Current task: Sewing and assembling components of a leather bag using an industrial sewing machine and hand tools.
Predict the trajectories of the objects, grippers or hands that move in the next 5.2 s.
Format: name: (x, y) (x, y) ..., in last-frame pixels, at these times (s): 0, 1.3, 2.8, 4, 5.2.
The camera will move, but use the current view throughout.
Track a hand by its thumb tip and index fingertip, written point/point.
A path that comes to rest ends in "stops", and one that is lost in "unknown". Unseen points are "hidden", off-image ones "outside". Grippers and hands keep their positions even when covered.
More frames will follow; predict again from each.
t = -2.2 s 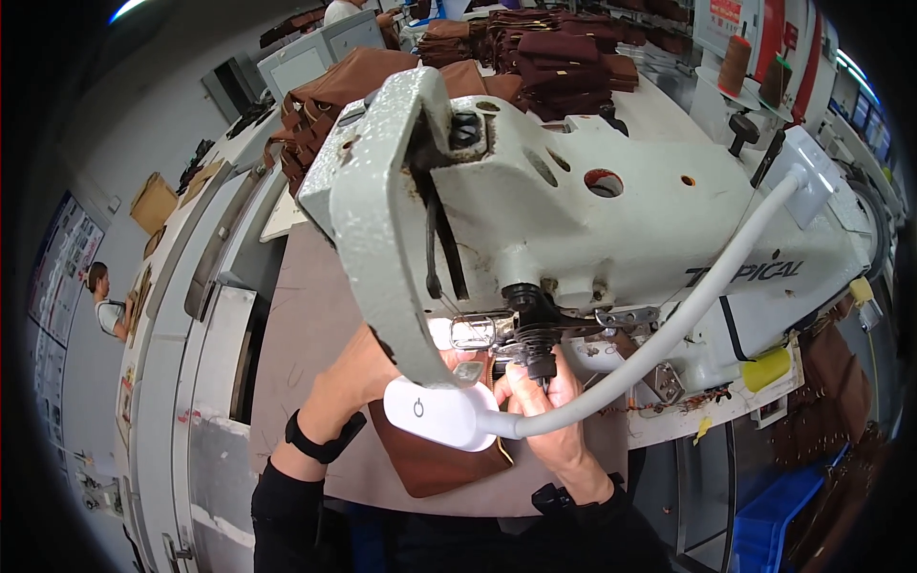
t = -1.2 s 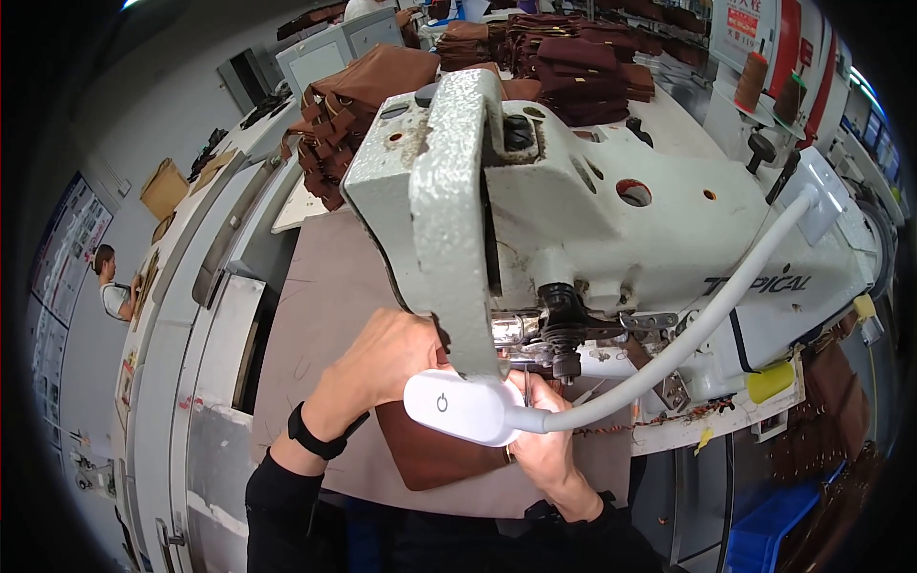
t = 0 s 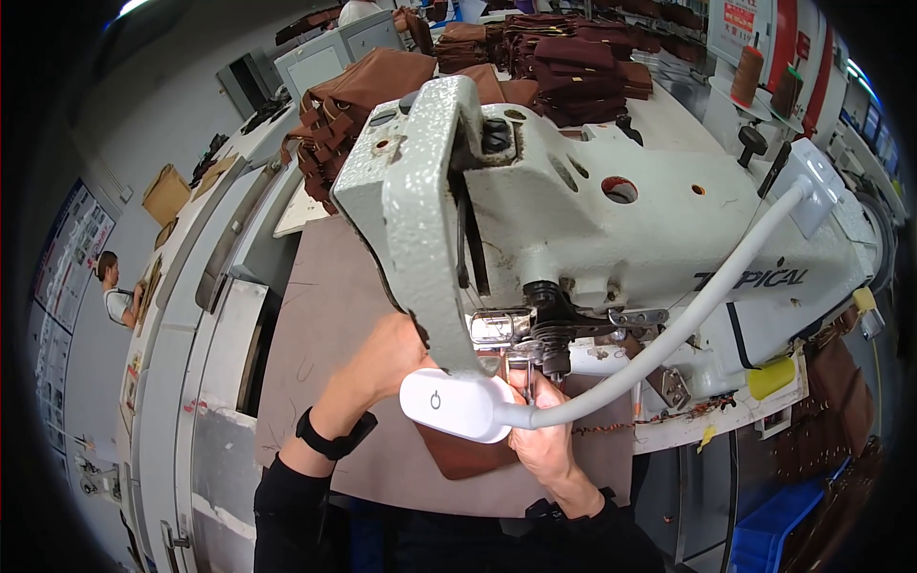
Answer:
brown leather zip pouch: (461, 444) (460, 422) (441, 421) stops
left hand: (456, 367)/(434, 342) (472, 327)/(479, 307) (464, 334)/(471, 321) (467, 340)/(475, 320) (484, 331)/(491, 301)

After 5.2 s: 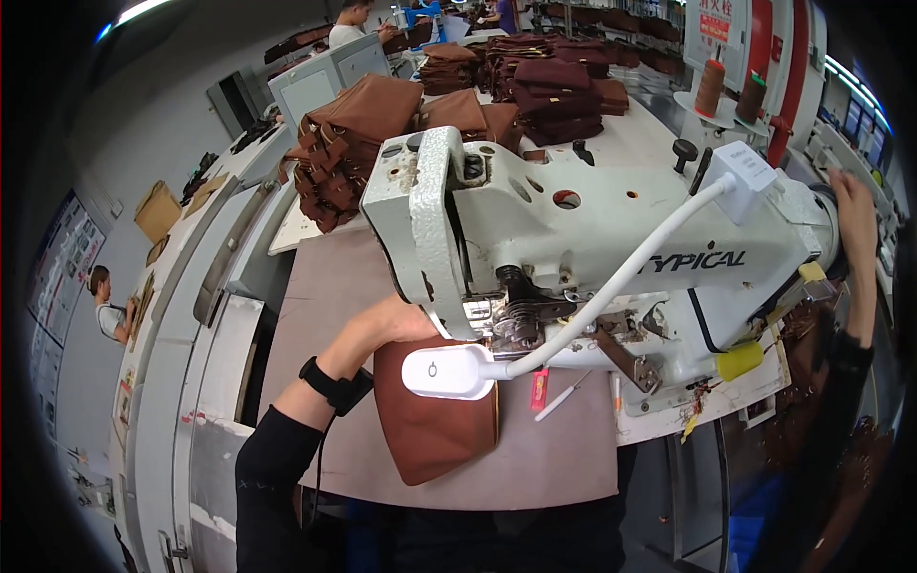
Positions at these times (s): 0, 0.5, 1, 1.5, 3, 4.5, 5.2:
brown leather zip pouch: (437, 414) hidden hidden hidden hidden hidden (475, 413)
right hand: (829, 185)/(838, 193) (838, 181)/(840, 187) (857, 217)/(856, 208) (855, 221)/(853, 212) (534, 400)/(534, 384) (744, 364)/(715, 359) (841, 187)/(846, 200)

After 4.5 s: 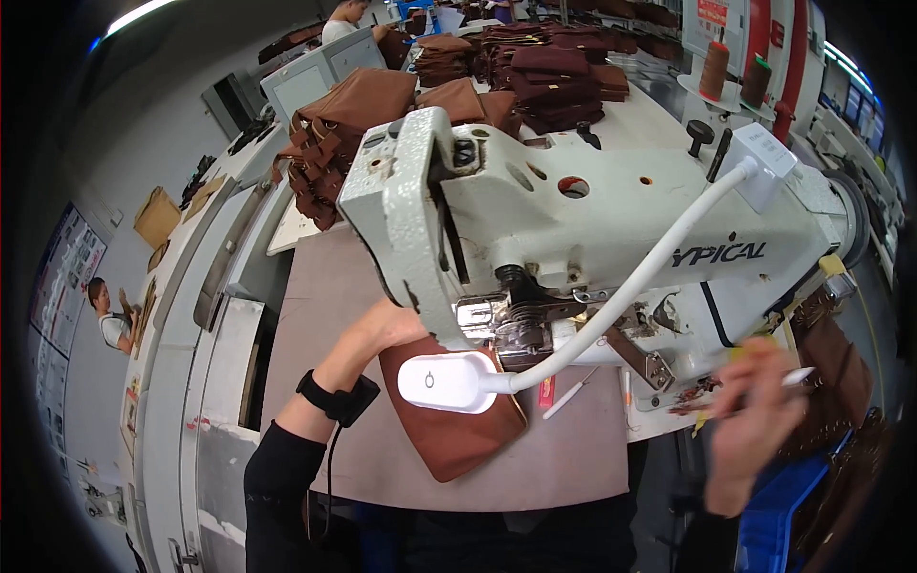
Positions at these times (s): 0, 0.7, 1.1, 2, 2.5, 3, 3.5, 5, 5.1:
brown leather zip pouch: hidden (481, 413) (484, 408) (476, 405) (476, 405) (463, 414) (463, 415) (426, 444) (431, 444)
metal thread snips: (792, 378) hidden hidden hidden hidden (652, 357) hidden (575, 466) (547, 474)
right hand: (761, 361)/(730, 355) (851, 173)/(855, 186) (862, 189)/(859, 197) (874, 236)/(861, 226) (610, 372)/(585, 359) (645, 350)/(607, 343) (872, 226)/(863, 226) (559, 472)/(578, 454) (529, 481)/(544, 467)

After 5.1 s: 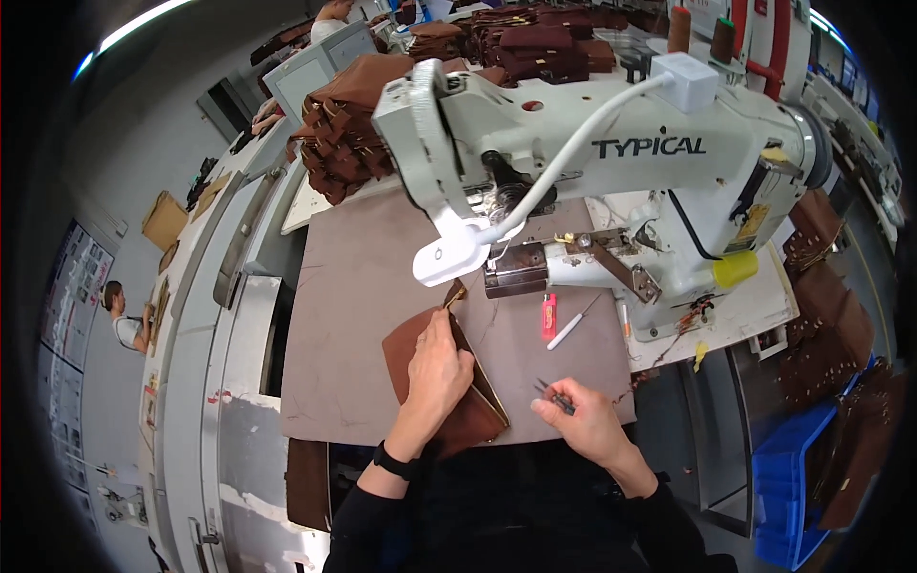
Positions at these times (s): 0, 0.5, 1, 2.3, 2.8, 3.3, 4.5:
brown leather zip pouch: (444, 380) (488, 409) (487, 415) (480, 406) (483, 402) (483, 402) (461, 460)
metal thread snips: (555, 397) (520, 370) (502, 369) (530, 357) (532, 360) (529, 364) (471, 455)
left hand: (463, 350)/(441, 310) (465, 376)/(476, 362) (472, 375)/(484, 367) (509, 407)/(500, 383) (534, 423)/(531, 398) (536, 424)/(534, 401) (464, 394)/(462, 393)
right hand: (537, 402)/(551, 393) (510, 380)/(519, 365) (492, 379)/(502, 370) (514, 358)/(522, 359) (530, 369)/(542, 358) (532, 371)/(548, 366) (474, 450)/(467, 428)

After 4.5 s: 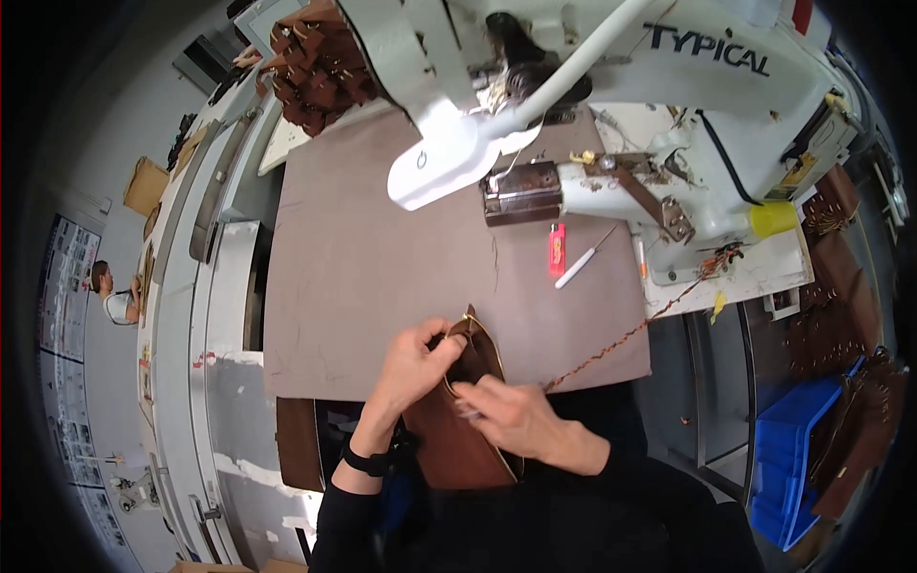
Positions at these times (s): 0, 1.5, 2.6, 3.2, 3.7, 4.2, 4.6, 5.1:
brown leather zip pouch: (458, 418) (448, 416) (449, 427) (471, 423) (470, 423) (472, 422) stops
metal thread snips: (470, 413) hidden (457, 380) (471, 365) (491, 350) (503, 352) (513, 352) (525, 351)
left hand: (460, 341)/(458, 339) (376, 360)/(387, 355) (402, 375)/(416, 361) (434, 378)/(441, 368) (445, 372)/(456, 364) (452, 365)/(461, 364) (461, 365)/(475, 362) (464, 366)/(475, 369)
right hand: (473, 407)/(464, 382) (547, 310)/(543, 320) (440, 392)/(459, 364) (458, 374)/(459, 367) (465, 367)/(476, 375) (482, 361)/(487, 373) (494, 358)/(496, 373) (504, 355)/(501, 367)

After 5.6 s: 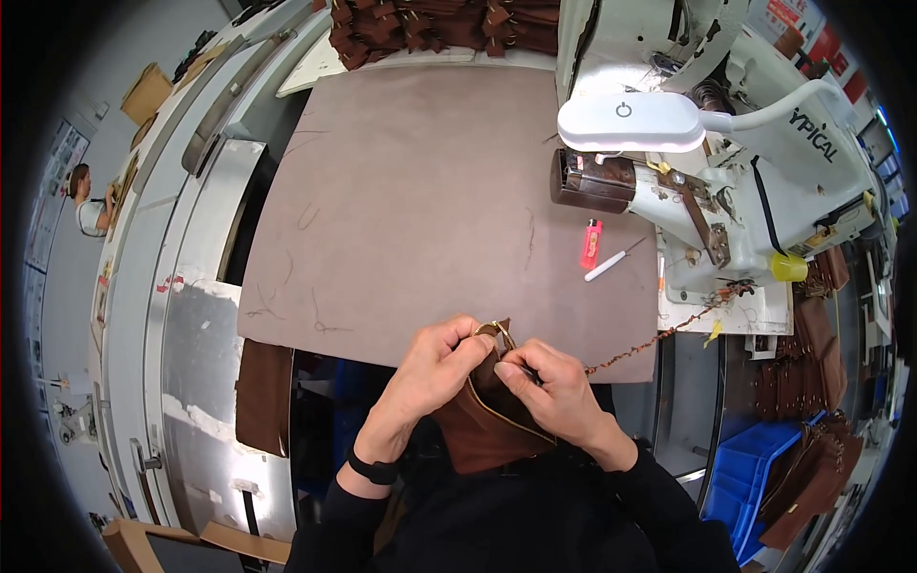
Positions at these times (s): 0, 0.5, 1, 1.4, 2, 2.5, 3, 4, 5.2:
metal thread snips: (527, 371) (545, 369) (550, 353) (549, 360) (538, 368) (538, 362) (533, 366) stops
left hand: (487, 338)/(483, 355) (485, 339)/(484, 357) (494, 344)/(493, 361) (499, 351)/(490, 368) (489, 348)/(488, 367) (492, 350)/(492, 366) (493, 344)/(496, 367) stops
right hand: (500, 369)/(509, 365) (511, 369)/(520, 369) (520, 362)/(525, 377) (521, 369)/(520, 383) (510, 365)/(516, 362) (512, 365)/(512, 355) (526, 378)/(541, 359) (524, 383)/(535, 366) (528, 378)/(550, 375)

